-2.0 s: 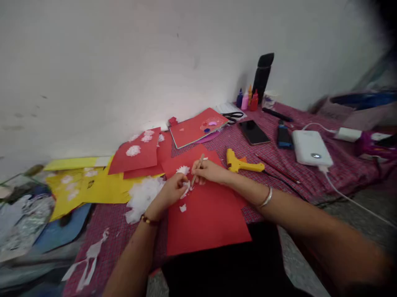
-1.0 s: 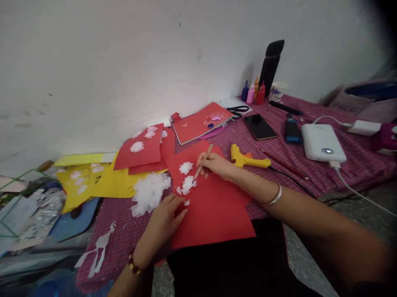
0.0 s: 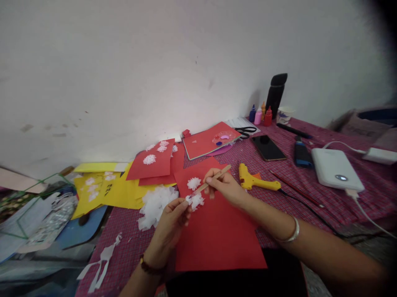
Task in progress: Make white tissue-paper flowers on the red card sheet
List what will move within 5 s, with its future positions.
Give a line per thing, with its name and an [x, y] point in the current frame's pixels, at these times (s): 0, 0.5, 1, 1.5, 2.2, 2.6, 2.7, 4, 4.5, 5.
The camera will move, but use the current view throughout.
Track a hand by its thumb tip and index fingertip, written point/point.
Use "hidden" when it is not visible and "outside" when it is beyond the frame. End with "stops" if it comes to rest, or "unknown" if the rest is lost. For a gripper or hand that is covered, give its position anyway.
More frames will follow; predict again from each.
gold tweezers: [212, 179] [212, 180] [212, 181] [211, 177] [209, 181] [204, 187] [202, 188] [208, 183] [207, 184] [210, 182]
small white tissue piece: [189, 200] [190, 197] [191, 195] [201, 194] [201, 198] hidden hidden hidden hidden hidden
small white tissue piece: [187, 206] [187, 206] [187, 206] [187, 206] hidden hidden hidden [184, 195] [186, 193] [187, 194]
left hand: [190, 202]/[188, 207] [190, 200]/[188, 207] [190, 198]/[194, 199] [200, 203]/[189, 173] [199, 195]/[196, 199] [199, 194]/[197, 198] [198, 193]/[197, 197] [186, 196]/[183, 197] [188, 197]/[187, 190] [185, 192]/[182, 185]
right hand: [204, 179]/[207, 183] [204, 179]/[206, 184] [202, 183]/[202, 185] [206, 175]/[208, 182] [204, 185]/[205, 188] [200, 192]/[202, 196] [199, 194]/[203, 199] [198, 188]/[198, 189] [197, 189]/[196, 190] [198, 185]/[198, 186]

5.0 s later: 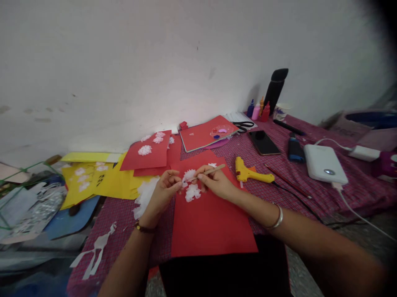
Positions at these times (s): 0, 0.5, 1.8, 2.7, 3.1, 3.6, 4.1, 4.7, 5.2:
white tissue strip: hidden hidden hidden hidden hidden hidden [162, 184] [167, 177] [189, 188]
left hand: [183, 183]/[179, 175] [186, 183]/[184, 184] [196, 187]/[194, 192] [165, 191]/[167, 188] [167, 192]/[177, 187] [167, 182]/[169, 183] [164, 178]/[163, 180] [169, 179]/[166, 183] [182, 187]/[181, 189]
right hand: [197, 175]/[196, 177] [197, 173]/[194, 180] [198, 181]/[198, 185] [202, 170]/[202, 174] [202, 171]/[202, 175] [202, 172]/[202, 175] [199, 172]/[199, 175] [200, 171]/[198, 176] [193, 183]/[198, 184]

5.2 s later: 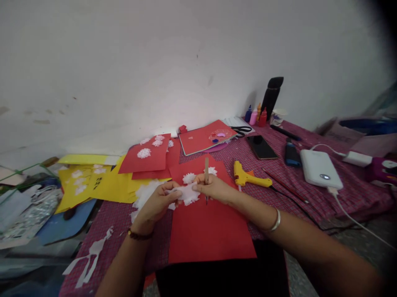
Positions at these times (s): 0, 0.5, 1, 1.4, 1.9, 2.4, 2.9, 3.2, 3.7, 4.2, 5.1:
gold tweezers: [207, 178] [208, 170] [209, 164] [205, 171] [209, 170] [209, 182] [209, 175] [207, 174] [205, 172] [204, 175] [196, 189]
white tissue strip: [188, 192] [196, 176] [202, 163] stops
small white tissue piece: hidden hidden hidden hidden [152, 176] [178, 181] [179, 182] [181, 183] [187, 186] [196, 192] hidden
left hand: [181, 191]/[179, 193] [170, 198]/[172, 196] [155, 186]/[157, 183] [171, 189]/[172, 190] [153, 176]/[153, 179] [178, 186]/[179, 185] [175, 185]/[175, 186] [180, 185]/[179, 185] [184, 185]/[186, 186] [195, 199]/[195, 194] [192, 193]/[193, 195]

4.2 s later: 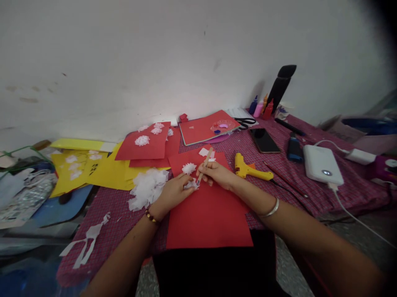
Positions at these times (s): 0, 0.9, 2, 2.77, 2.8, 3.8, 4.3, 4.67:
gold tweezers: [205, 166] [196, 179] [206, 163] hidden hidden hidden [212, 169] [212, 168]
small white tissue piece: hidden hidden [175, 187] [186, 176] [187, 176] [186, 176] [181, 175] [181, 176]
left hand: [194, 188]/[194, 184] [192, 183]/[192, 185] [173, 177]/[172, 180] [185, 179]/[181, 187] [186, 180]/[182, 187] [188, 177]/[186, 183] [182, 175]/[180, 183] [179, 179]/[182, 182]
right hand: [197, 168]/[197, 176] [192, 183]/[196, 189] [197, 167]/[196, 172] [188, 178]/[191, 181] [188, 178]/[192, 181] [190, 181]/[194, 182] [197, 170]/[192, 176] [197, 169]/[192, 175]

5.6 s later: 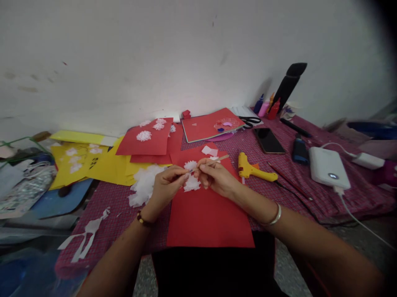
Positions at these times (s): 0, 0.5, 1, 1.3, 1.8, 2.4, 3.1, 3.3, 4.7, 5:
gold tweezers: [211, 163] [206, 163] [203, 167] [200, 170] [207, 164] [206, 164] [207, 163] [208, 163] [214, 162] [214, 162]
small white tissue piece: [190, 173] [196, 179] [195, 181] hidden hidden hidden hidden hidden hidden hidden
left hand: [188, 175]/[189, 175] [194, 186]/[196, 172] [194, 184]/[194, 185] [190, 185]/[188, 185] [182, 176]/[176, 183] [178, 178]/[182, 176] [176, 179]/[180, 177] [174, 179]/[178, 179] [176, 180]/[181, 175] [164, 176]/[164, 178]
right hand: [200, 165]/[197, 168] [201, 161]/[198, 170] [195, 171]/[196, 178] [194, 178]/[195, 185] [198, 168]/[197, 176] [200, 163]/[198, 171] stops

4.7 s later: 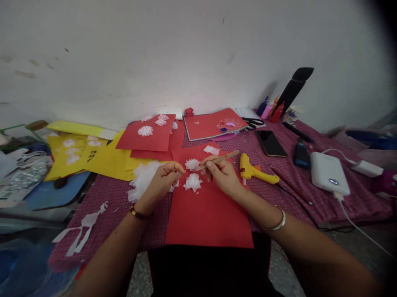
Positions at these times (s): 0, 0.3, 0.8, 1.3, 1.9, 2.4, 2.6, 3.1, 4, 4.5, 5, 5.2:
gold tweezers: [218, 161] [218, 161] [217, 161] [205, 171] [206, 170] [211, 166] hidden hidden hidden hidden [222, 180] [211, 179]
small white tissue piece: [176, 182] [176, 182] [176, 182] [176, 182] [175, 181] [175, 174] [187, 177] [190, 175] [191, 171] [191, 172] [180, 171] [183, 174]
left hand: [178, 177]/[183, 172] [166, 173]/[165, 174] [161, 153]/[157, 168] [163, 162]/[164, 161] [173, 177]/[177, 178] [173, 170]/[170, 171] [182, 173]/[179, 173] [173, 166]/[173, 168] [165, 167]/[161, 173] [187, 174]/[187, 176] [179, 174]/[176, 176] [179, 175]/[176, 178]
right hand: [206, 161]/[203, 166] [205, 162]/[202, 166] [206, 163]/[201, 167] [197, 178]/[198, 185] [198, 176]/[199, 183] [199, 170]/[197, 174] [192, 178]/[195, 178] [195, 176]/[199, 178] [197, 173]/[200, 175] [195, 176]/[198, 179] [204, 177]/[201, 181] [199, 181]/[196, 185]

